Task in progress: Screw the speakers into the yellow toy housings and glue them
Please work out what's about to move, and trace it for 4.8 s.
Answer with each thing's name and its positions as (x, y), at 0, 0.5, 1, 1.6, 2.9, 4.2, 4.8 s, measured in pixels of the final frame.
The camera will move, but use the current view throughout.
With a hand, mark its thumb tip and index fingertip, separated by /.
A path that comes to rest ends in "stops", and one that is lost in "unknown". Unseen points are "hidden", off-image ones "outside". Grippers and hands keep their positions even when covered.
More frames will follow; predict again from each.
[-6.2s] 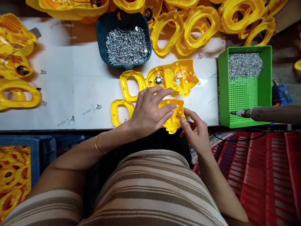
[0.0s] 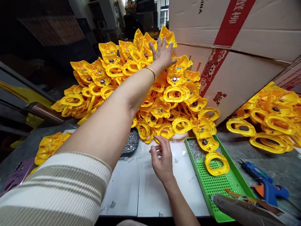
yellow toy housing with ring handle: (61, 143) (61, 143) (62, 144) (61, 164) (164, 175) stops
small round black speaker: hidden hidden (69, 145) (71, 162) (167, 184) (163, 190) (163, 182)
left hand: (177, 59)/(171, 44) (119, 94)/(118, 82) (43, 161)/(34, 159) (51, 191)/(53, 187) (159, 191)/(160, 180) (167, 183)/(164, 182) (157, 179)/(162, 172)
right hand: (154, 145)/(154, 135) (155, 177)/(152, 172) (105, 169)/(104, 164) (69, 194)/(77, 174) (166, 186)/(167, 181) (166, 194)/(167, 186) (165, 184)/(165, 177)

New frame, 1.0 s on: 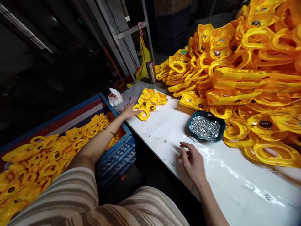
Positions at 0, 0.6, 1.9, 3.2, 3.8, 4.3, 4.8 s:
yellow toy housing with ring handle: (150, 105) (149, 119) (238, 208) stops
small round black speaker: (152, 108) (150, 120) (232, 217) outside (235, 214) (230, 206) (231, 206)
left hand: (139, 109)/(136, 105) (139, 131)/(139, 128) (220, 214)/(224, 204) outside/(244, 219) (227, 202)/(236, 203) (224, 205)/(230, 195) (224, 203)/(226, 191)
right hand: (181, 147)/(177, 141) (147, 141)/(153, 131) (232, 220)/(234, 215) outside (233, 216)/(233, 208) (228, 206)/(229, 201) (231, 210)/(229, 206)

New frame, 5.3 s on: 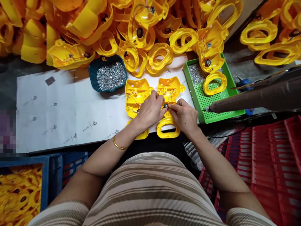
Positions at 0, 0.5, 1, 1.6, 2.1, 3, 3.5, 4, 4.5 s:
left hand: (164, 108)/(161, 102) (163, 108)/(160, 102) (164, 119)/(160, 105) (162, 125)/(159, 123) (145, 116)/(143, 111) (143, 119)/(139, 114) (136, 116)/(138, 114) (137, 120)/(136, 110) (134, 112)/(132, 102)
right hand: (169, 109)/(168, 107) (178, 120)/(177, 116) (174, 115)/(172, 114) (170, 118)/(168, 115) (175, 122)/(172, 111) (146, 113)/(146, 112) (141, 121)/(141, 117) (144, 116)/(143, 112) (141, 111)/(142, 108)

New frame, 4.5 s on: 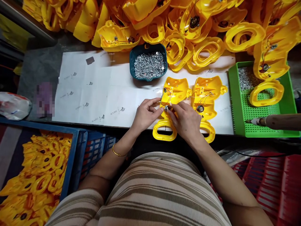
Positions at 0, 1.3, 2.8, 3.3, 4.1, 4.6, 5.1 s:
left hand: (162, 109)/(161, 99) (167, 114)/(158, 92) (183, 106)/(181, 107) (163, 110)/(162, 108) (167, 126)/(164, 125) (164, 123)/(164, 125) (167, 100)/(164, 85)
right hand: (169, 110)/(170, 107) (173, 113)/(171, 110) (178, 110)/(175, 109) (180, 107)/(181, 106) (173, 117)/(171, 117) (177, 129)/(169, 119) (181, 111)/(177, 105)

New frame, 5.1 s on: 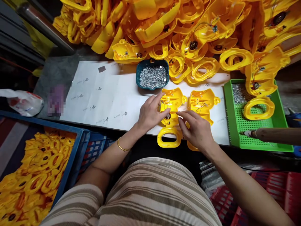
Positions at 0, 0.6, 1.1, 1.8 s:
left hand: (167, 108)/(164, 95) (167, 106)/(164, 98) (174, 101)/(176, 97) (173, 107)/(171, 106)
right hand: (179, 119)/(175, 113) (167, 106)/(168, 106) (179, 101)/(173, 102) (183, 106)/(178, 103)

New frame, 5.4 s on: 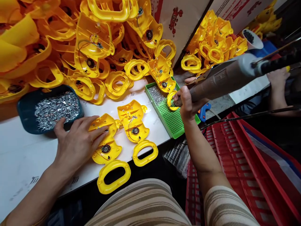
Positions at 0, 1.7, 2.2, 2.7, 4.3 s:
grey electric screwdriver: (221, 82) (214, 117) (214, 117) (214, 117) (229, 81)
yellow toy housing with ring handle: (165, 80) (170, 83) (225, 60) hidden hidden
right hand: (185, 82)/(182, 75) (171, 102)/(175, 105) (207, 86)/(207, 88) (236, 53)/(212, 57) (203, 82)/(200, 81)

